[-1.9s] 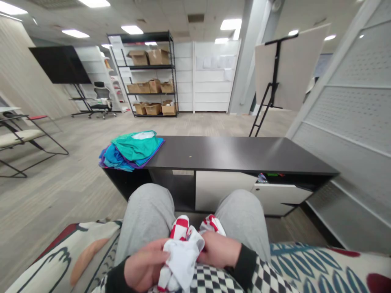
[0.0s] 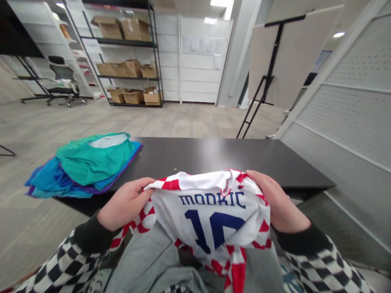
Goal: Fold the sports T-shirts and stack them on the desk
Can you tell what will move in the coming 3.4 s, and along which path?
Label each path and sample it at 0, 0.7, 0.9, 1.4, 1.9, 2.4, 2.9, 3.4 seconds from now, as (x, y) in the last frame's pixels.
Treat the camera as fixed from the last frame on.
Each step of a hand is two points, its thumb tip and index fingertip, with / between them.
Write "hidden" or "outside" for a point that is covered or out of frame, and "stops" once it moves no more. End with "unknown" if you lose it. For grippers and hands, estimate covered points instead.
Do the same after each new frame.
white and red checkered jersey: (205, 220) (201, 181) (198, 183) (194, 185) (197, 183) (198, 178) stops
right hand: (244, 173)/(242, 183) (240, 168)/(246, 165) (257, 167)/(257, 169) (230, 149)/(231, 149) (213, 167)/(218, 157) (210, 152)/(216, 145) (231, 151)/(229, 149) (241, 153)/(241, 150)

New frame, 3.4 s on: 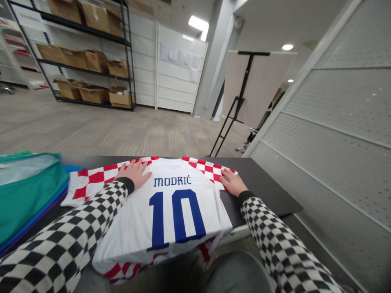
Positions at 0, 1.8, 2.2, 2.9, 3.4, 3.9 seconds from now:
white and red checkered jersey: (171, 210) (170, 215) (168, 217) (169, 216) (172, 214) (179, 211)
left hand: (151, 172)/(147, 161) (100, 278)/(101, 268) (99, 278)/(96, 268) (96, 271)/(93, 265) (103, 268)/(101, 263) (95, 289)/(99, 276)
right hand: (220, 176)/(220, 171) (228, 233)/(229, 237) (221, 234)/(222, 233) (231, 231)/(233, 232) (229, 232)/(230, 230) (242, 235)/(243, 232)

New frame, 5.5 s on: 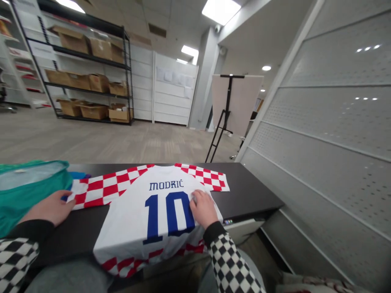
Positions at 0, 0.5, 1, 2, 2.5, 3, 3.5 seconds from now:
left hand: (73, 195)/(69, 195) (72, 196)/(68, 197) (109, 191)/(107, 183) unknown
right hand: (193, 200)/(190, 195) (193, 200)/(190, 195) (194, 200)/(190, 195) (193, 200)/(191, 195) (192, 201)/(190, 199) (211, 182)/(212, 177) (215, 183)/(215, 181)

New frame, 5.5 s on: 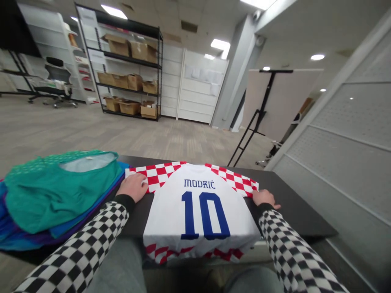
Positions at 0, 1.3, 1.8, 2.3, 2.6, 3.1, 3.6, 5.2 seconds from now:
white and red checkered jersey: (199, 210) (186, 206) (180, 189) (186, 201) (189, 206) (189, 198) (192, 201) (173, 203)
left hand: (145, 182)/(146, 180) (145, 182)/(147, 180) (147, 181)/(147, 178) (144, 181)/(145, 180) (143, 181)/(146, 179) (162, 205)/(178, 195) (161, 206)/(177, 193) unknown
right hand: (247, 182)/(250, 179) (187, 199)/(186, 186) unknown

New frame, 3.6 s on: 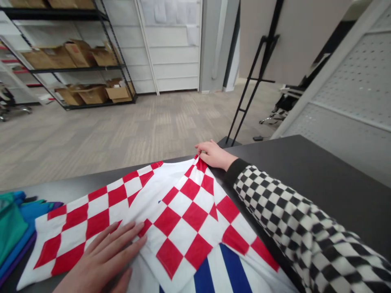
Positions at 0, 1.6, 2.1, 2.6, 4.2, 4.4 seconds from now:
white and red checkered jersey: (180, 236) (152, 242) (171, 255) (167, 252) (151, 244) (152, 246)

